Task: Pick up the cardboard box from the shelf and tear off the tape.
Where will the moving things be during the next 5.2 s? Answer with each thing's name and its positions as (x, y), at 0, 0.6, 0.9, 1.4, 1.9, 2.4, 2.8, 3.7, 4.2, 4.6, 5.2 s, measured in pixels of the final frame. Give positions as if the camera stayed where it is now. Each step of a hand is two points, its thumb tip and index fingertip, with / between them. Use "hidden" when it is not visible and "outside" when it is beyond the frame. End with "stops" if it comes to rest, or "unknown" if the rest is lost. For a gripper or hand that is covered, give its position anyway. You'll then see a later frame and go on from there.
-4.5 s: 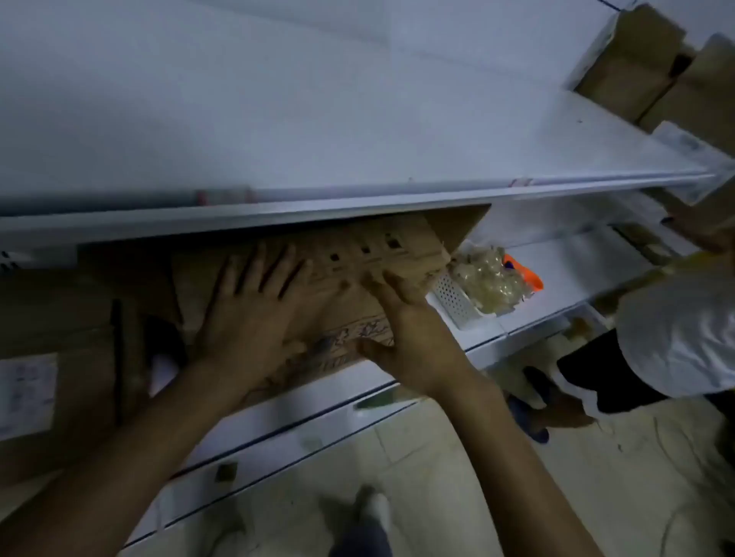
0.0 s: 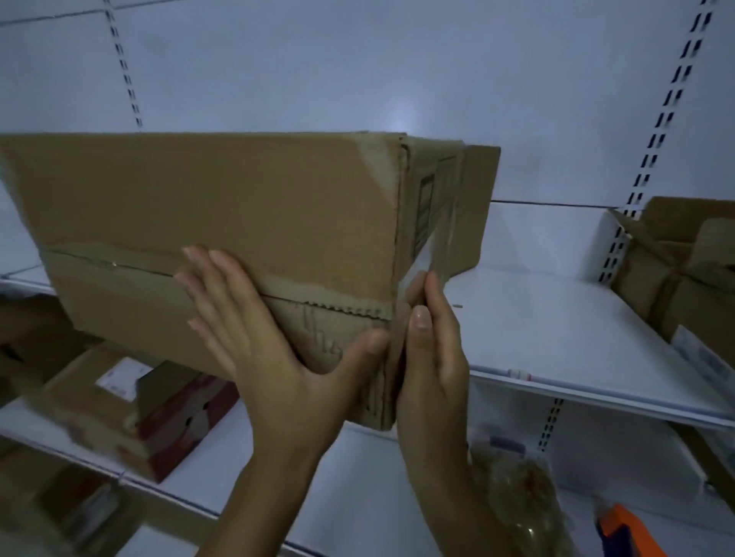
brown cardboard box with cartoon print: (258, 258) (274, 249) (273, 245) (267, 251) (266, 250) (263, 249) (262, 249) (250, 240) (260, 229) (252, 224) (235, 233)
strip of clear packing tape: (287, 296) (287, 296) (287, 296) (287, 296) (287, 296) (287, 296) (407, 263) (389, 254) (363, 242) (363, 242) (387, 320)
left hand: (387, 312)/(218, 244) (382, 275)/(248, 233) (385, 274)/(252, 233) (385, 274)/(254, 233) (385, 274)/(252, 238) (383, 272)/(252, 239) (384, 273)/(251, 240) (367, 271)/(246, 230) (325, 265)/(209, 224) (327, 258)/(216, 221) (321, 257)/(239, 218)
right hand: (418, 309)/(432, 268) (434, 230)/(448, 197) (434, 238)/(439, 206) (434, 225)/(435, 213) (427, 233)/(430, 211) (424, 239)/(436, 204) (431, 212)/(426, 203) (416, 202)/(427, 203) (395, 214)/(414, 191) (381, 233)/(376, 237) (492, 385)/(476, 408)

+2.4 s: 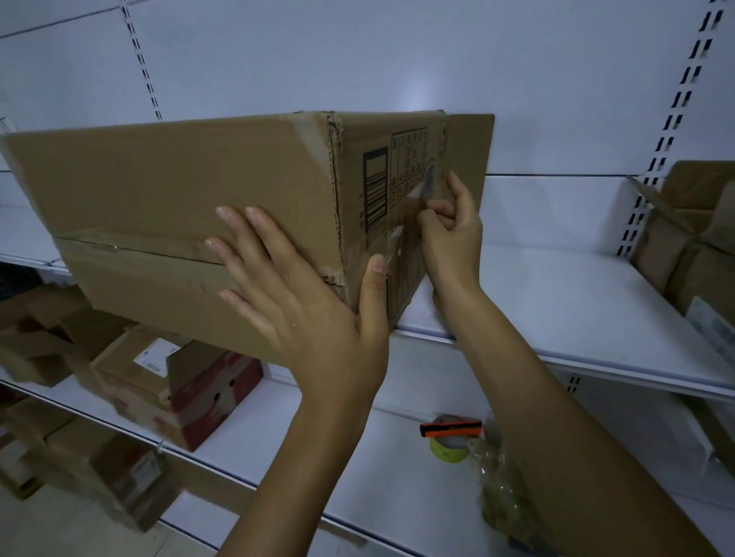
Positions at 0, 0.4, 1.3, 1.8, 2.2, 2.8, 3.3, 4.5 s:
brown cardboard box with cartoon print: (253, 224) (253, 225) (242, 216) (255, 207) (247, 202) (233, 212) (232, 208) (217, 215)
strip of clear packing tape: (201, 262) (389, 233) (373, 227) (349, 217) (351, 218) (359, 282) (338, 230) (320, 276)
left hand: (370, 244)/(244, 215) (371, 245)/(242, 216) (356, 244)/(239, 207) (317, 240)/(208, 204) (321, 234)/(214, 201) (315, 232)/(237, 198) (314, 232)/(240, 196) (325, 270)/(247, 211)
right hand: (423, 214)/(435, 178) (428, 187)/(424, 178) (413, 178)/(425, 178) (391, 190)/(411, 167) (379, 209)/(373, 214) (463, 346)/(448, 367) (336, 251)/(385, 217) (379, 292)/(385, 312)

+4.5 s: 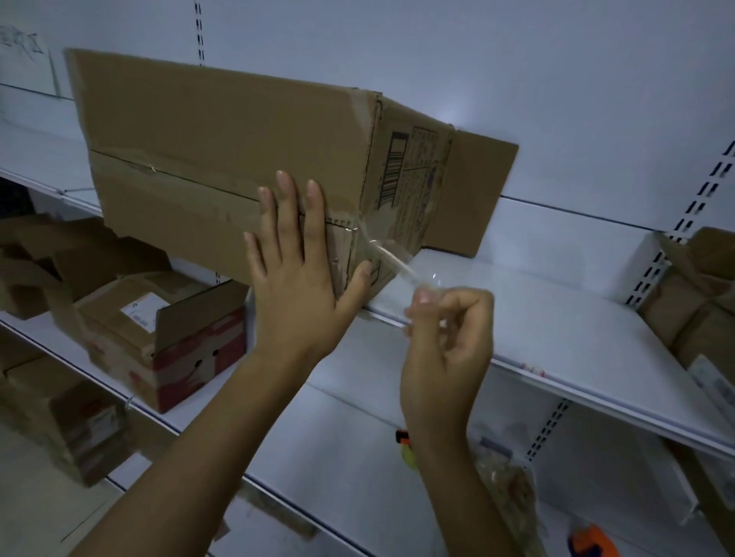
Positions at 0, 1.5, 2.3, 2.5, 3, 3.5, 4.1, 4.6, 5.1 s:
brown cardboard box with cartoon print: (276, 178) (296, 189) (348, 194) (350, 200) (343, 192) (372, 200) (374, 211) stops
strip of clear packing tape: (393, 258) (274, 260) (150, 195) (111, 183) (179, 218) (128, 151) (74, 110) (77, 114) (82, 119)
left hand: (366, 257)/(305, 181) (239, 245)/(210, 182) (142, 203)/(161, 158) (146, 206)/(170, 183) (169, 207)/(181, 220) (117, 153)/(130, 175) (83, 109)/(66, 107) unknown
right hand: (427, 288)/(429, 308) (259, 276)/(261, 276) (127, 214)/(158, 213) (82, 207)/(125, 204) (188, 231)/(210, 203) (208, 212)/(287, 199) (179, 184)/(249, 172) unknown

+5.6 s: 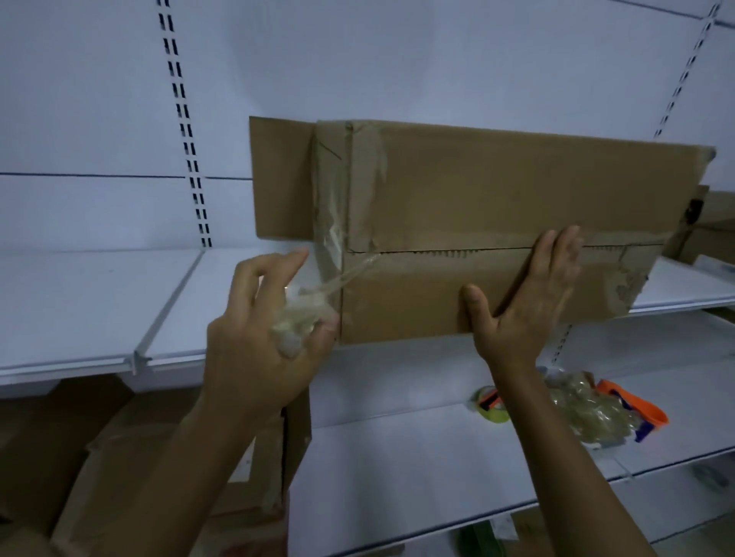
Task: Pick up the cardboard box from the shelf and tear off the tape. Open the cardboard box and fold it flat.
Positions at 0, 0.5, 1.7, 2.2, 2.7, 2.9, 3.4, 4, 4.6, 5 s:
brown cardboard box with cartoon print: (482, 224) (487, 228) (491, 239) (491, 239) (491, 239) (491, 239) (491, 239) (491, 239) (491, 239) (447, 225)
strip of clear packing tape: (308, 308) (323, 286) hidden hidden (680, 501) (684, 482) (658, 418) (570, 405) (578, 402) (578, 402)
left hand: (328, 300)/(306, 255) (326, 282)/(319, 301) unknown
right hand: (474, 270)/(551, 232) (374, 127)/(371, 118) unknown

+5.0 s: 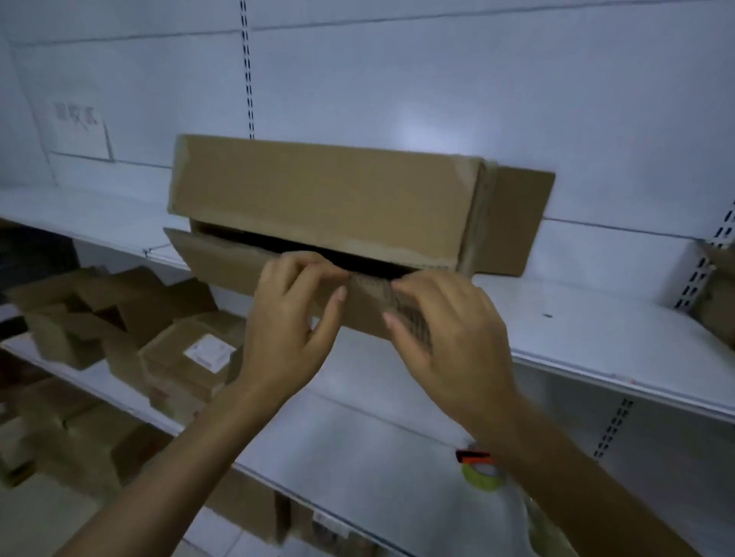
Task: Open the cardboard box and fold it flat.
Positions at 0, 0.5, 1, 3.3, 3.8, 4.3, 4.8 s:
brown cardboard box with cartoon print: (345, 224) (352, 247) (378, 270) (443, 260) (451, 272) (439, 288) (421, 276)
left hand: (339, 283)/(343, 275) (284, 291)/(283, 260) (217, 278)/(207, 219) (176, 214)/(167, 172) (154, 225)/(144, 146) (124, 411)/(136, 377) (143, 470)/(144, 443)
right hand: (392, 310)/(399, 286) (309, 294)/(329, 289) (363, 288)/(391, 306) (522, 435)/(578, 468) (538, 424)/(624, 383) (381, 420)/(394, 328) (302, 484)/(300, 452)

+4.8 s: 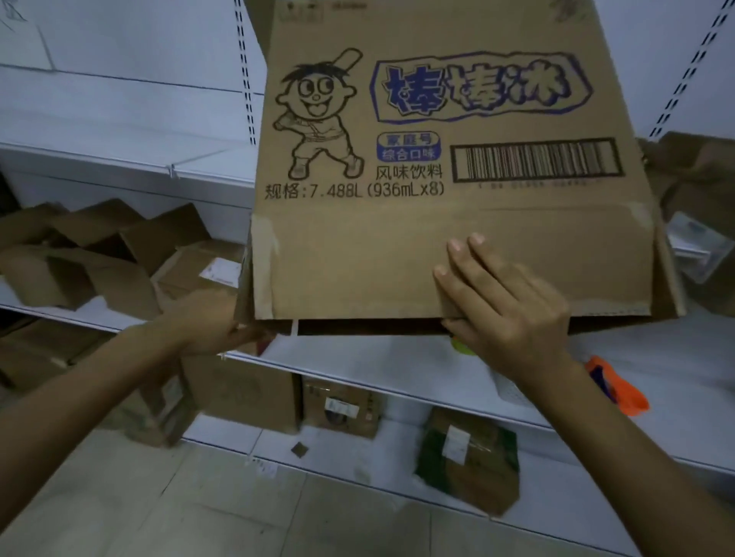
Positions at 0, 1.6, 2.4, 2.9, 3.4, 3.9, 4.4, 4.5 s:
brown cardboard box with cartoon print: (448, 172) (443, 131) (464, 138) (391, 239) (402, 249) (398, 267) (361, 289) (352, 297)
left hand: (278, 322)/(255, 314) (315, 127)/(310, 121) (325, 122)/(346, 151) (257, 197)/(245, 197) (219, 319)/(272, 324) (392, 399)/(396, 396) (268, 384)/(273, 396) (257, 374)/(260, 384)
right hand: (441, 283)/(442, 261) (615, 7)/(643, 37) (423, 70)/(473, 48) (369, 188)/(406, 160) (369, 198)/(407, 167) (364, 224)/(404, 181) (410, 282)/(404, 234) (439, 246)/(426, 225)

